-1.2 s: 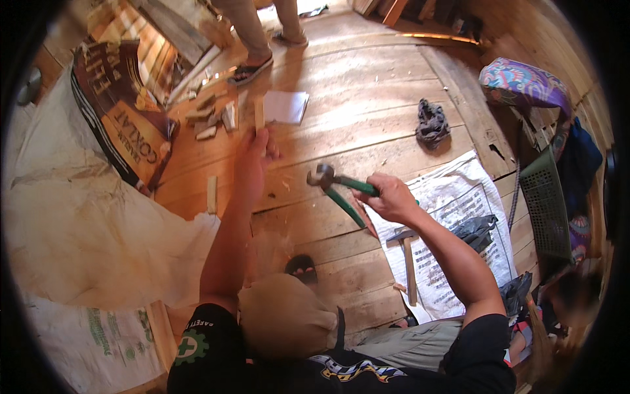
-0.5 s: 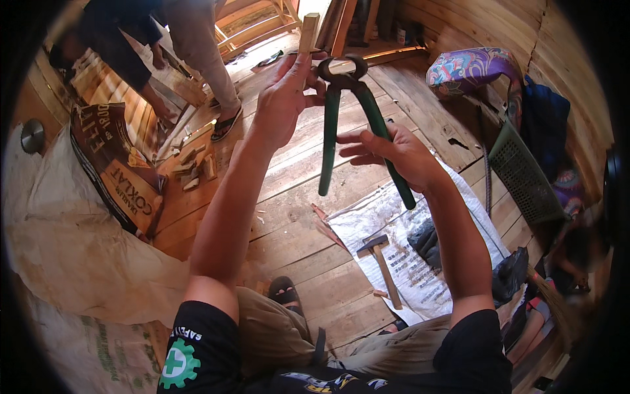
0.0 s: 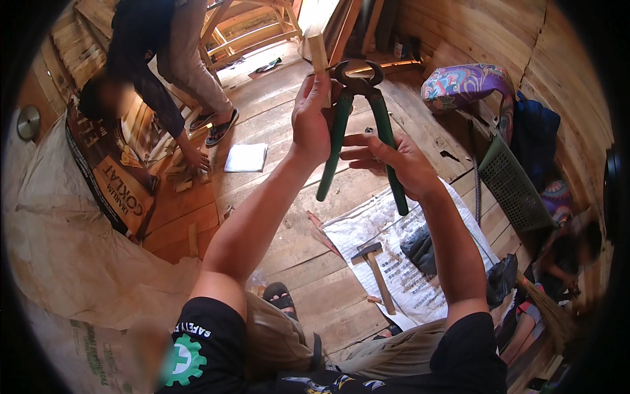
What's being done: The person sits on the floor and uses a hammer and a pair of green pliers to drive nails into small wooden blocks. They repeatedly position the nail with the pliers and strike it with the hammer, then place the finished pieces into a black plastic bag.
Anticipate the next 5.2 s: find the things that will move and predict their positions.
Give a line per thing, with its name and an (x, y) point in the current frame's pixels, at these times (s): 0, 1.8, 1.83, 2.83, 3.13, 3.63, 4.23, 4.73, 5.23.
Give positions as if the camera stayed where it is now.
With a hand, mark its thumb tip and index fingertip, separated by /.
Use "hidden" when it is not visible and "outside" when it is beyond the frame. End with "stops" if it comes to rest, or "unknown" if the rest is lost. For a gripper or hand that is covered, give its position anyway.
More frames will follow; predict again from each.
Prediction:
green-handled pliers: (360, 118) (355, 147) (355, 147) (346, 166) (344, 173) (364, 197) (377, 203) (375, 213) (360, 230)
small wooden block: (319, 59) (347, 75) (347, 75) (342, 98) (342, 101) (340, 169) (262, 115) (296, 237) (326, 210)
left hand: (315, 75)/(339, 73) (320, 69)/(337, 84) (321, 69)/(338, 84) (335, 98)/(337, 104) (338, 107)/(340, 114) (347, 166)/(336, 171) (274, 115)/(277, 129) (311, 232)/(303, 227) (335, 225)/(334, 226)
right hand: (373, 137)/(351, 140) (340, 166)/(344, 174) (340, 166)/(344, 174) (340, 186)/(347, 192) (341, 192)/(341, 194) (375, 212)/(382, 207) (382, 218)/(391, 216) (394, 226)/(394, 219) (374, 244)/(377, 240)

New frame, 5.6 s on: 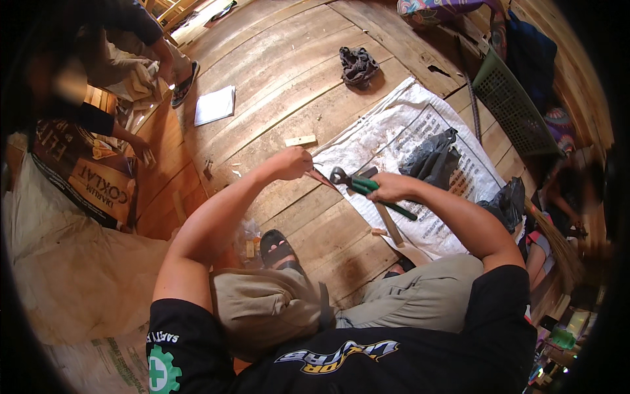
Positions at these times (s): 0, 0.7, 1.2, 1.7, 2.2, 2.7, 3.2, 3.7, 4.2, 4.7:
green-handled pliers: (364, 187) (355, 238) (375, 243) stops
black plastic bag: (431, 162) (431, 162) (431, 162) (431, 166) (428, 184) (434, 190) (439, 194) (439, 194) (435, 187) (448, 181)
black plastic bag: (506, 204) (506, 204) (506, 204) (506, 204) (506, 204) (506, 204) (500, 216) (500, 195) (494, 199) (477, 172)
left hand: (304, 169)/(304, 169) (307, 182)/(307, 183) (349, 223)/(346, 225) (340, 221)/(335, 215) (338, 220)/(336, 212) (353, 214)/(356, 202) (350, 211)/(350, 201) (412, 201)/(406, 176) (417, 173)/(421, 163) (447, 174)/(453, 169)
right hand: (368, 200)/(372, 197) (362, 248)/(366, 240) (360, 224)/(356, 221) (451, 144)/(451, 144) (421, 204)/(427, 201) (407, 207)/(409, 192) (508, 210)/(518, 211) (500, 221)/(501, 217) (488, 234)/(491, 227) (476, 184)/(477, 177)

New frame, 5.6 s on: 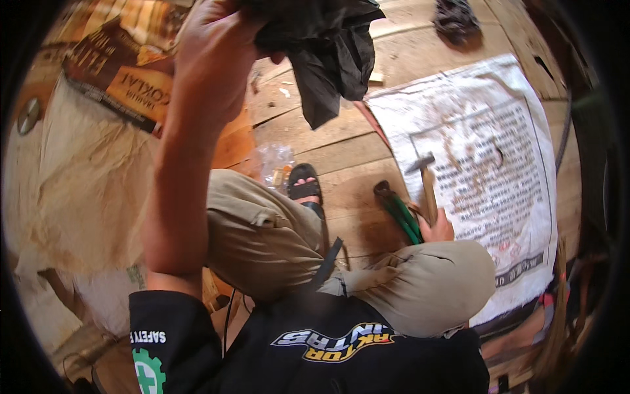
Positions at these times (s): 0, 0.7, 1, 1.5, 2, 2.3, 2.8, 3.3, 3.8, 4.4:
green-handled pliers: (399, 211) (415, 193) (422, 185) (433, 171) (435, 176) (437, 178) (442, 195) (431, 192) stops
wooden-handled hammer: (428, 187) (433, 173) (436, 166) (439, 156) (442, 167) (443, 166) (451, 183) (435, 180) stops
black plastic bag: (323, 54) (345, 24) (361, 48) (335, 71) (319, 105) (296, 100) (296, 100) (296, 100) (302, 89) (315, 101)
black plastic bag: (340, 25) outside outside (362, 38) (338, 82) (327, 77) (327, 77) (327, 77) (346, 78) (382, 98)
left hand: (255, 6)/outside (376, 4)/outside (409, 8)/outside (332, 60)/(343, 52) (308, 92)/(312, 72) (249, 90)/(252, 90) (235, 88)/(235, 93) (228, 89)/(234, 89) (269, 88)/(277, 87) (322, 108)/(320, 108)
right hand: (422, 222)/(436, 213) (429, 214)/(442, 200) (433, 206)/(447, 192) (429, 195)/(443, 181) (434, 200)/(448, 188) (437, 201)/(452, 189) (448, 220)/(463, 210) (330, 95)/(307, 44) (361, 71)/(355, 60) (425, 127)/(428, 119)

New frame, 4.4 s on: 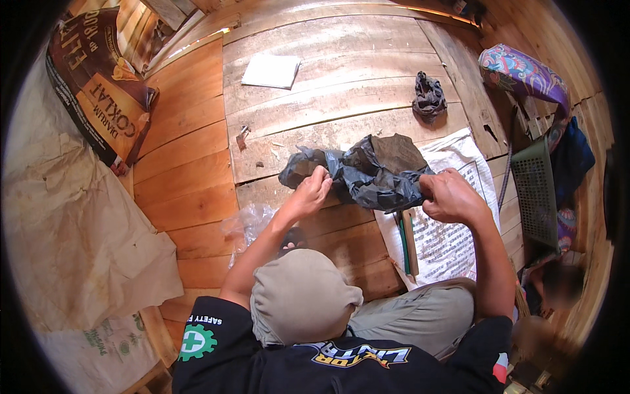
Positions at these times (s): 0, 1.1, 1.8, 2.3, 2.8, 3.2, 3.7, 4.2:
green-handled pliers: (404, 241) (404, 241) (404, 241) (403, 232) (399, 233) (436, 251) (441, 248) (442, 249)
wooden-handled hammer: (411, 239) (411, 239) (411, 239) (398, 226) (401, 225) (439, 247) stops
black plastic bag: (309, 167) (316, 175) (326, 166) (302, 148) (274, 98) (341, 104) (413, 132) (445, 161)
black plastic bag: (386, 174) (363, 152) hidden hidden hidden hidden hidden hidden
left hand: (328, 178)/(323, 177) (275, 182)/(278, 165) (309, 175)/(310, 165) (291, 130)/(288, 115) (240, 74)/(241, 61) (323, 58)/(325, 47) (426, 111)/(421, 89) (466, 154)/(458, 142)
right hand: (431, 201)/(432, 195) (372, 189)/(368, 182) (422, 165)/(421, 144) (397, 264)/(410, 252) (396, 262)/(406, 254) (423, 276)/(433, 273) (434, 271)/(444, 269) (431, 261)/(439, 268)

